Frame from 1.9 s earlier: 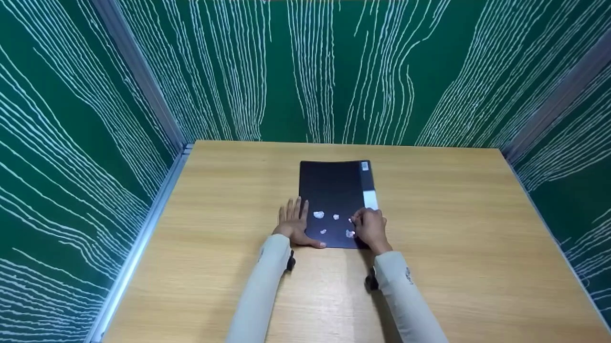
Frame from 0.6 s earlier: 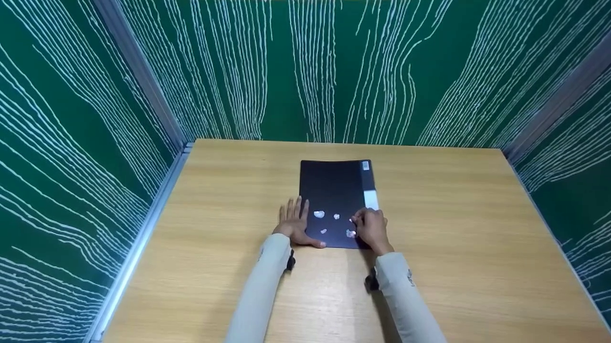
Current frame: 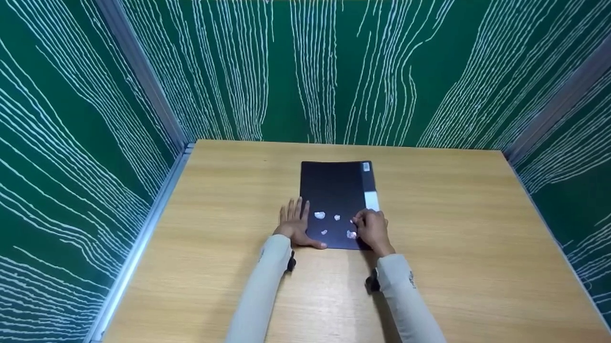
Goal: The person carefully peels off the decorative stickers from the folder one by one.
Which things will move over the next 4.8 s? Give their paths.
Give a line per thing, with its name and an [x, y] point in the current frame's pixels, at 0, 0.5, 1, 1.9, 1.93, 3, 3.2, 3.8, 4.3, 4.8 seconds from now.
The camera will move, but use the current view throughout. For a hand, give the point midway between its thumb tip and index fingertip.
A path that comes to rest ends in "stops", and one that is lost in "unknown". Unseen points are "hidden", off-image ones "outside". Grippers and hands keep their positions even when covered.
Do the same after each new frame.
small pink sticker: [352, 221] [354, 219] [360, 218] [393, 215] [393, 215] [395, 217] [394, 216] hidden hidden hidden
right hand: [367, 218] [368, 217] [376, 216] [409, 217] [409, 217] [410, 216] [409, 215] [408, 210] [392, 212] [383, 218]

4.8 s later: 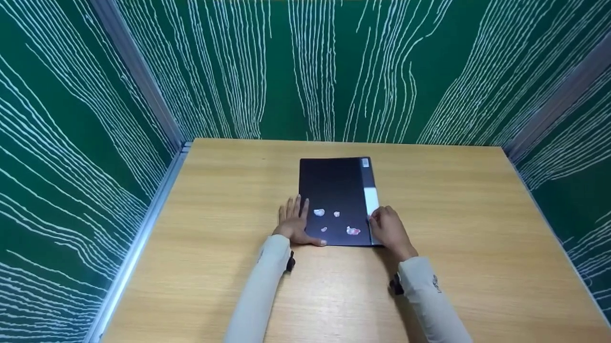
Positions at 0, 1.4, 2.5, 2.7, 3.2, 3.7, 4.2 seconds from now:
right hand: [383, 216] [367, 226] [361, 226] stops

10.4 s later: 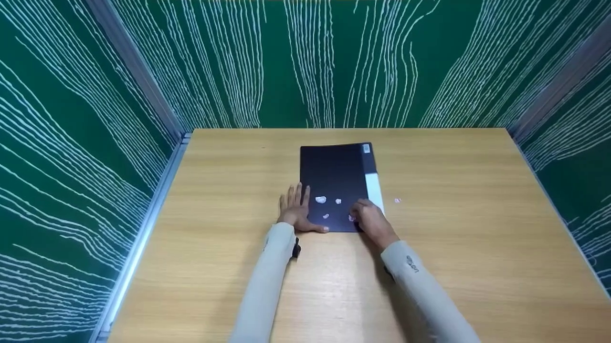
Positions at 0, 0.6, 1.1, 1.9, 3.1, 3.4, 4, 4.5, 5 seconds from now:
large pink and white cartoon sticker: [351, 218] [352, 218] [352, 219] [351, 219] [352, 219] [352, 218] [354, 215] [357, 212] [369, 206]
right hand: [368, 212] [369, 212] [369, 213] [365, 212] [365, 212] [365, 212] [368, 207] [371, 206] [384, 199]

